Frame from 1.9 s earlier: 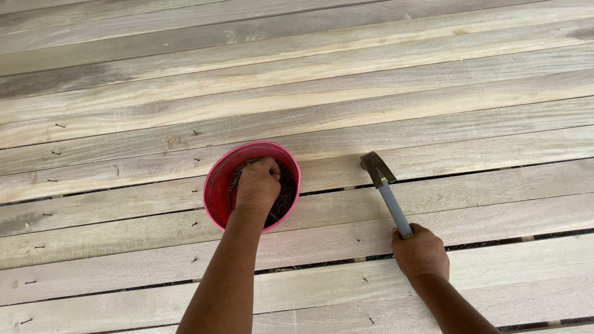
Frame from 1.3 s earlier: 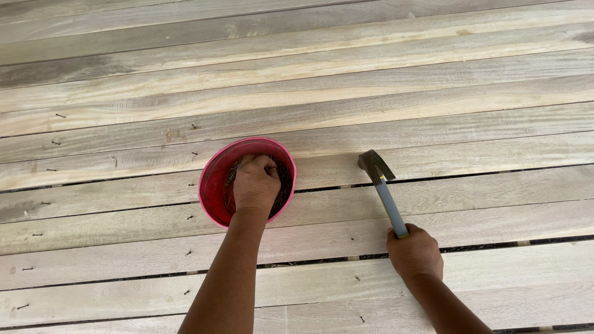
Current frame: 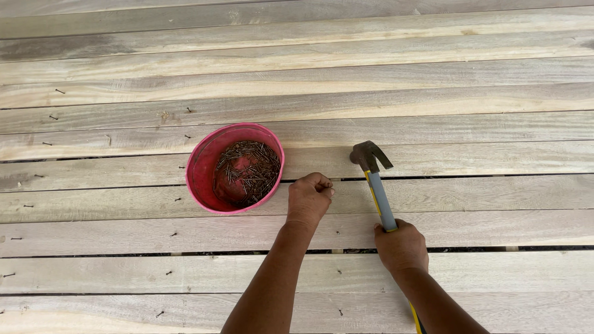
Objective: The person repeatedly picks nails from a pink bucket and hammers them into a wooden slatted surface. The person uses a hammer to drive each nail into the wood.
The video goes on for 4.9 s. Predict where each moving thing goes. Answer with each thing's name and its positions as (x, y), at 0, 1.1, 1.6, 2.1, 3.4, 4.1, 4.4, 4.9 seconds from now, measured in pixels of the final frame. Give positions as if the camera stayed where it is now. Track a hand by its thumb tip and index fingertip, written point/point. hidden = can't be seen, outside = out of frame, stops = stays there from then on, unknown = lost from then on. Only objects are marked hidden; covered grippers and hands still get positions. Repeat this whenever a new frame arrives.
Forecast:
claw hammer with gray and yellow handle: (383, 206) (384, 210) (387, 237) (379, 248) (391, 242) (391, 244) (384, 243) (396, 236)
left hand: (332, 190)/(332, 189) (335, 196)/(335, 197) (336, 196)/(335, 196) (332, 195)/(332, 193) (268, 172)/(273, 151) (268, 169)/(276, 165) (273, 169)/(277, 159) (272, 171)/(277, 166)
right hand: (376, 226)/(385, 233) (371, 229)/(382, 238) (374, 256)/(385, 267) (370, 268)/(382, 272) (376, 263)/(387, 274) (373, 265)/(388, 277) (365, 265)/(386, 278) (377, 258)/(390, 271)

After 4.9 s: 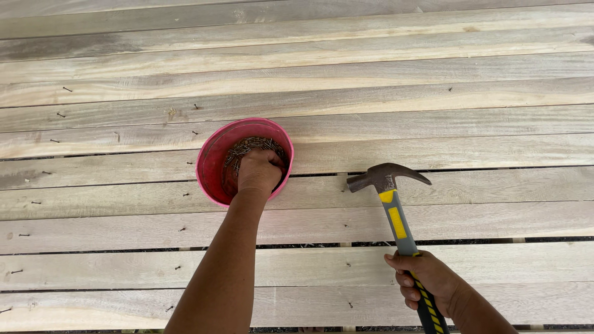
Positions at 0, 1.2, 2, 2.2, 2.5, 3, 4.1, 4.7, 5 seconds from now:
claw hammer with gray and yellow handle: (401, 232) (398, 196) (392, 202) (392, 203) (391, 204) (395, 207) (399, 210) (385, 211) (388, 207)
left hand: (276, 169)/(281, 164) (269, 152)/(263, 138) (334, 156)/(335, 155) (334, 158)/(335, 156) (337, 158)/(337, 158) (341, 163)/(340, 162) (327, 167)/(327, 162) (325, 147)/(324, 142) (275, 146)/(268, 139)
right hand: (382, 254)/(396, 267) (389, 215)/(397, 224) (385, 220)/(390, 227) (384, 221)/(389, 228) (383, 222)/(388, 230) (384, 225)/(391, 237) (385, 224)/(394, 230) (377, 231)/(387, 238) (378, 230)/(391, 236)

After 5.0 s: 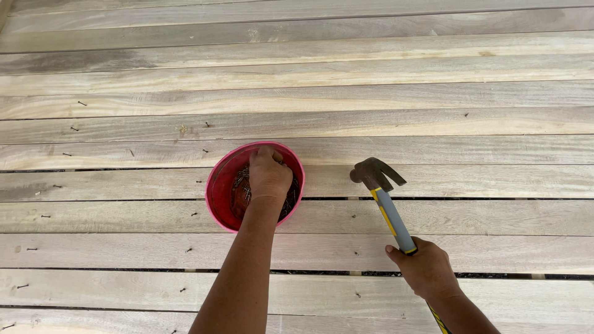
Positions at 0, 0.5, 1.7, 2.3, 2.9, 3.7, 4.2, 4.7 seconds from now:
claw hammer with gray and yellow handle: (397, 227) (402, 202) (399, 206) (397, 211) (392, 221) (399, 217) (399, 207) (397, 204)
small metal nail: hidden hidden (263, 172) (341, 147) (349, 152) stops
left hand: (284, 163)/(277, 155) (289, 182)/(291, 172) (277, 175)/(280, 175) (340, 157)/(342, 153) (346, 159)/(347, 156) (352, 163)/(351, 160) (341, 166)/(339, 155) (340, 164)/(337, 159)
right hand: (387, 251)/(399, 258) (391, 223)/(401, 233) (394, 225)/(401, 235) (390, 230)/(396, 242) (385, 237)/(391, 246) (388, 233)/(399, 245) (386, 221)/(399, 234) (388, 221)/(399, 230)

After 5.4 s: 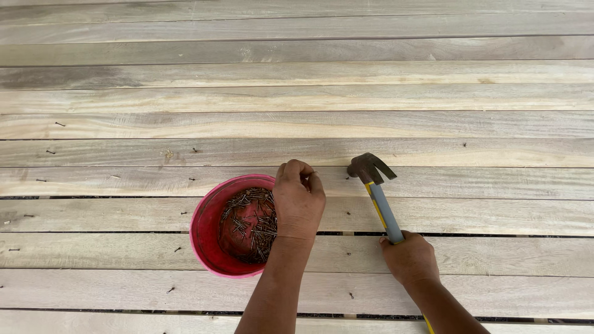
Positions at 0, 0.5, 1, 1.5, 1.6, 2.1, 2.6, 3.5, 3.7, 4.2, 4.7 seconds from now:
claw hammer with gray and yellow handle: (388, 219) (388, 218) (384, 216) (383, 216) (384, 216) (383, 216) (384, 221) (387, 211) (387, 212) (389, 210) (397, 197)
small metal nail: hidden hidden hidden (274, 193) (274, 195) (270, 194) (284, 166) (343, 152) stops
left hand: (312, 177)/(309, 178) (284, 194)/(262, 163) (283, 194)/(288, 187) (269, 192)/(273, 189) (266, 192)/(270, 189) (270, 190)/(279, 182) (281, 166)/(280, 165) (337, 154)/(340, 154) (338, 156)/(340, 155) (340, 159)/(341, 158) (323, 164)/(325, 152)
right hand: (382, 239)/(390, 248) (386, 237)/(391, 249) (385, 237)/(389, 249) (384, 237)/(388, 248) (384, 236)/(388, 246) (384, 237)/(387, 249) (377, 240)/(385, 246) (382, 229)/(390, 238) (382, 229)/(389, 240) (379, 226)/(390, 237) (383, 211)/(393, 216)

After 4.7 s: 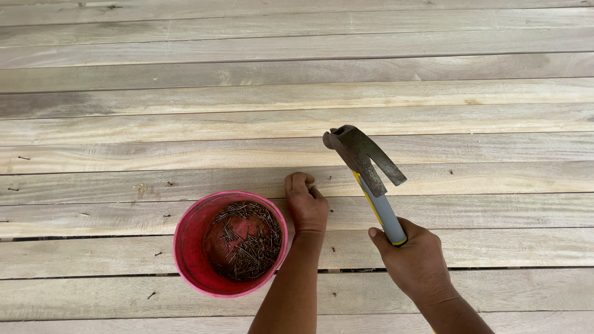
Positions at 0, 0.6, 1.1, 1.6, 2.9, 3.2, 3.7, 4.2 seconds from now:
claw hammer with gray and yellow handle: (386, 218) (375, 215) (383, 219) (375, 221) (378, 221) (376, 213) (381, 223) (460, 256)
pink bucket of nails: (230, 244) (230, 244) (230, 244) (230, 244) (255, 200) (254, 194) (260, 187) (358, 235)
left hand: (310, 184)/(312, 173) (321, 182)/(321, 177) (277, 228)/(271, 212) (282, 205)/(290, 197) (299, 204)/(301, 204) (305, 216)/(303, 216) (300, 223)/(301, 221) (403, 279)/(401, 274)
right hand: (373, 234)/(383, 237) (368, 239)/(381, 245) (372, 241)/(382, 254) (374, 242)/(378, 249) (377, 241)/(380, 251) (374, 234)/(377, 246) (362, 226)/(374, 239) (436, 261)/(450, 275)

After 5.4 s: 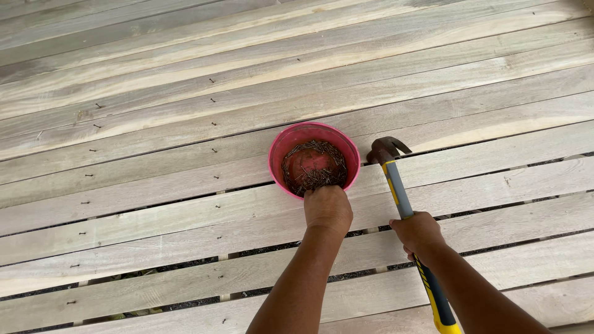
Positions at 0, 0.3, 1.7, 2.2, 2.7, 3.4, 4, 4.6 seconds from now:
claw hammer with gray and yellow handle: (407, 213) (419, 213) (417, 221) (415, 230) (418, 225) (423, 265) (432, 303) (436, 321)
pink bucket of nails: (314, 161) (313, 162) (303, 188) (299, 194) (305, 194) stops
small metal nail: hidden hidden hidden hidden (362, 245) (369, 280) (380, 294) (382, 294)
left hand: (339, 202)/(340, 202) (337, 203)/(339, 205) (336, 219)/(337, 221) (348, 222)/(338, 223) (363, 239)/(361, 239) (372, 279)/(370, 276) (380, 290)/(379, 289) (380, 291)/(380, 293)
right hand: (390, 223)/(400, 232) (392, 219)/(406, 227) (418, 243)/(426, 248) (419, 251)/(423, 257) (420, 247)/(425, 251) (409, 279)/(422, 288) (425, 324)/(435, 319) outside

